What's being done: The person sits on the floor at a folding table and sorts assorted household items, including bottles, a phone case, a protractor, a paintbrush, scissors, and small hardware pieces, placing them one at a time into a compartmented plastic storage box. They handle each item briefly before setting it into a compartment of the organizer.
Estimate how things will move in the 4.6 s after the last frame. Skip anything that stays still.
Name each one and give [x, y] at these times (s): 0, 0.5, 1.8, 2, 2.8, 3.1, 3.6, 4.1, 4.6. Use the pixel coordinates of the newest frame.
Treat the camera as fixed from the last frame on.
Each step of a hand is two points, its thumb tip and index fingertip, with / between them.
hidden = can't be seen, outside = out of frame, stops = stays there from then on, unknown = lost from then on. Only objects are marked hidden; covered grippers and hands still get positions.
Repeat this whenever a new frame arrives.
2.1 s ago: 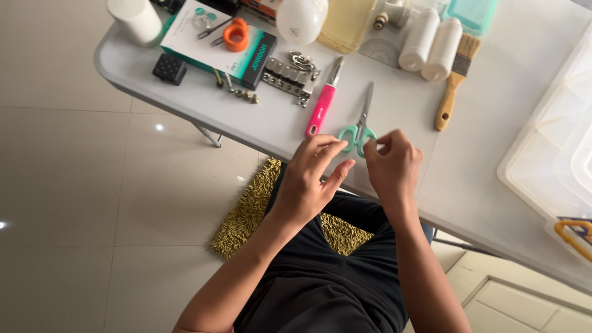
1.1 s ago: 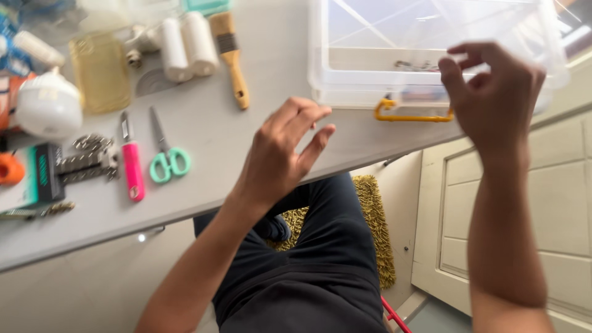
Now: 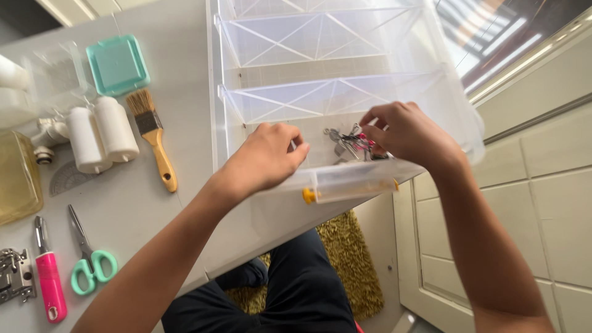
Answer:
small clear plastic bag: hidden hidden hidden hidden [294, 163] [274, 143] [280, 152] [320, 149] [331, 158]
left hand: [306, 146]/[297, 150] [328, 138]/[313, 134] [301, 132]/[303, 137] [303, 130]/[309, 127] [297, 148]/[281, 150] [267, 149]/[263, 156] [273, 159]/[270, 141] [311, 158]/[306, 151] [319, 153]/[318, 160]
right hand: [366, 130]/[364, 127] [362, 140]/[355, 130] [343, 126]/[341, 125] [341, 130]/[342, 129] [364, 136]/[365, 134] [384, 176]/[384, 169] [386, 166]/[383, 158] [347, 159]/[347, 146] [344, 155]/[345, 151]

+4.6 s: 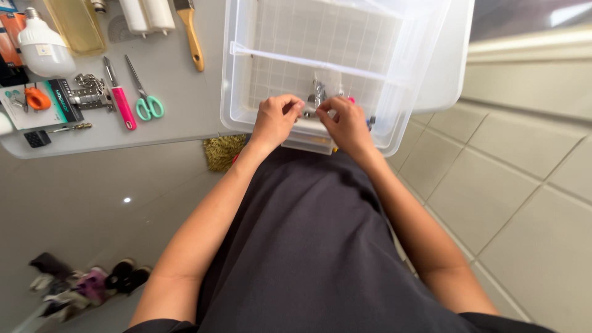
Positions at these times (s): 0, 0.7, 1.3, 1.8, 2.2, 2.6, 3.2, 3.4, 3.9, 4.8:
small clear plastic bag: [309, 110] [284, 116] [279, 99] [280, 100] [285, 100] [288, 106] [287, 111] [285, 115] [282, 115] [278, 101]
black hair pins: hidden hidden hidden [322, 97] [336, 93] [294, 93] [288, 102] [284, 108] [281, 106] [277, 102]
left hand: [302, 103]/[301, 106] [275, 105]/[274, 107] [274, 102]/[271, 105] [275, 110]/[267, 102] [283, 105]/[280, 105] [288, 108]/[284, 108] [287, 112]/[281, 111] [285, 112]/[281, 111] [280, 113]/[280, 109] [270, 99]/[269, 98]
right hand: [318, 113]/[321, 109] [341, 101]/[350, 97] [313, 111]/[322, 106] [324, 101]/[325, 101] [338, 99]/[334, 94] [298, 91]/[296, 90] [296, 100]/[292, 97] [287, 103]/[284, 98] [294, 112]/[286, 104] [336, 126]/[340, 103]

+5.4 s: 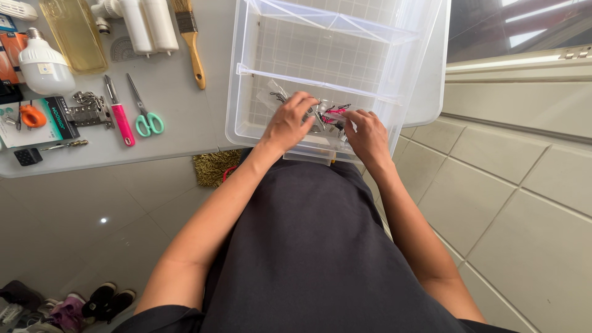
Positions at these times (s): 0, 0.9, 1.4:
left hand: [314, 118]/[316, 103] [295, 112]/[289, 109] [289, 110]/[286, 111]
right hand: [347, 121]/[342, 115] [332, 125]/[332, 115] [335, 119]/[337, 118]

